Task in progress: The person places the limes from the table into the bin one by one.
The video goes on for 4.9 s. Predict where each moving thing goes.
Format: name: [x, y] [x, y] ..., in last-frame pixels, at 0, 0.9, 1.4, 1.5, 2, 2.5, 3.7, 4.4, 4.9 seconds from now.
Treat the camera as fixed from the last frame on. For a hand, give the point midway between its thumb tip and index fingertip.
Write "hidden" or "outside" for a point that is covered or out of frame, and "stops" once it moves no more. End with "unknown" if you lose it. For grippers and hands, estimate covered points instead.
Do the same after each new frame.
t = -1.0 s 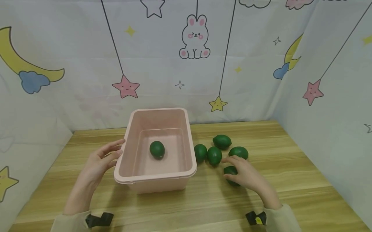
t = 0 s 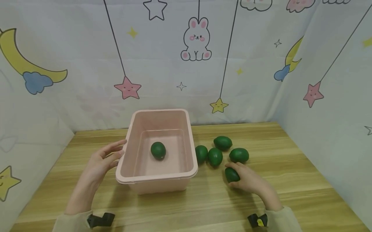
green lime: [233, 175] [233, 175] [233, 175] [233, 175] [232, 175] [232, 173] [229, 167] [225, 165] [223, 164]

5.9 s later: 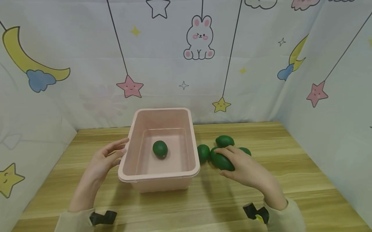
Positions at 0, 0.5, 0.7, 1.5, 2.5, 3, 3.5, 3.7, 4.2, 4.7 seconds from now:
green lime: [224, 162] [223, 161] [222, 160] [221, 158] [213, 150] [209, 147] [205, 142] [202, 141] [195, 139] [191, 135]
right hand: [213, 161] [212, 160] [212, 160] [210, 157] [202, 150] [198, 147] [193, 141] [190, 141] [184, 140] [180, 136]

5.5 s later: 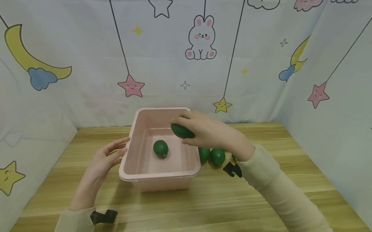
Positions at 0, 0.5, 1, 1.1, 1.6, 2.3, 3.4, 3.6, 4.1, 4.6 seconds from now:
green lime: [183, 131] [175, 126] [169, 125] [168, 125] [164, 123] [159, 125] [154, 134] [154, 134] [155, 137] [169, 165]
right hand: [173, 133] [167, 128] [162, 127] [160, 127] [157, 126] [154, 128] [151, 138] stops

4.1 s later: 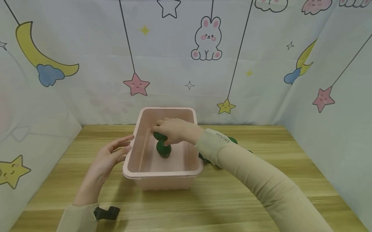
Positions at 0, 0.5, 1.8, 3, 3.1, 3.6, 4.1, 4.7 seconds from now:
green lime: [161, 135] [177, 166] stops
right hand: [155, 139] [156, 137] [162, 137] [168, 137] [169, 137] [173, 135] [179, 136] [186, 135]

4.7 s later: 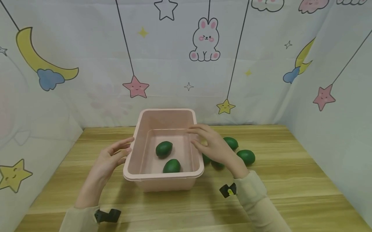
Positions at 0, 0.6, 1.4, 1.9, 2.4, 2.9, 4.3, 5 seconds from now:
right hand: [185, 136] [196, 135] [206, 139] [212, 141] [220, 141] [226, 143] [235, 150] [235, 153]

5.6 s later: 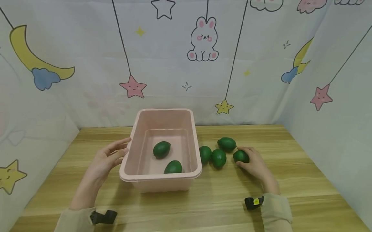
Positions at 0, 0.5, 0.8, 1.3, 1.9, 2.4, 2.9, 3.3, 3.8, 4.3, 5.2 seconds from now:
green lime: [241, 157] [242, 157] [241, 157] [242, 155] [242, 151] [243, 147] [240, 146] [236, 144] [233, 143] [228, 143] [219, 141]
right hand: [234, 154] [234, 153] [233, 153] [235, 151] [234, 148] [234, 144] [230, 143] [227, 142] [223, 141] [219, 141] [210, 139]

